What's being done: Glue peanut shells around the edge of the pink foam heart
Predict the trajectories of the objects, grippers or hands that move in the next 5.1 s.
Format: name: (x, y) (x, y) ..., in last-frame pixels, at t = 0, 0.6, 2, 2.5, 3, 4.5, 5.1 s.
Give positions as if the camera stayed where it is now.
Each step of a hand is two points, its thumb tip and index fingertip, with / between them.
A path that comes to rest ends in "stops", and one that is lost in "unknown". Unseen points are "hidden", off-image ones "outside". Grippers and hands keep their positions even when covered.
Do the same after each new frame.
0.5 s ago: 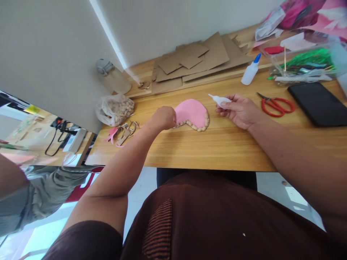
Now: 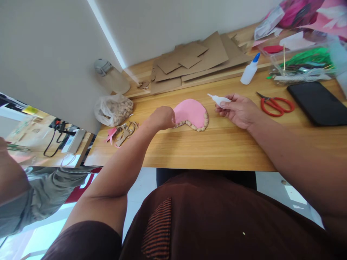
small white glue bottle with pointed nozzle: (220, 100) (220, 101) (220, 100) (219, 101) (222, 101) (233, 95) (238, 94)
left hand: (175, 125)/(173, 124) (175, 125)/(174, 124) (173, 125)/(174, 122) (172, 126)/(175, 123) (172, 123)/(175, 126) (169, 128)/(174, 129) (170, 129)/(173, 131)
right hand: (218, 105)/(224, 100) (217, 105)/(224, 100) (217, 105)/(224, 100) (217, 105)/(223, 100) (218, 104)/(223, 100) (230, 101)/(233, 97) (235, 99)/(237, 94)

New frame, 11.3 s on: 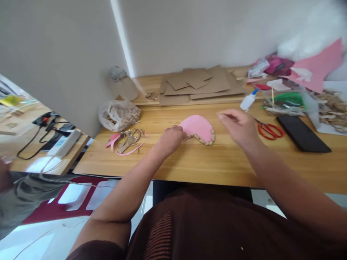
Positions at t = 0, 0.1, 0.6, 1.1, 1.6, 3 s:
left hand: (181, 138)/(184, 140) (180, 137)/(185, 140) (182, 136)/(184, 140) (180, 137)/(184, 139) (181, 137)/(184, 138) (179, 132)/(180, 128)
right hand: (221, 117)/(218, 119) (210, 116)/(207, 111) (211, 119)/(206, 118) (214, 115)/(210, 116) (212, 117)/(208, 119) (215, 118)/(212, 116)

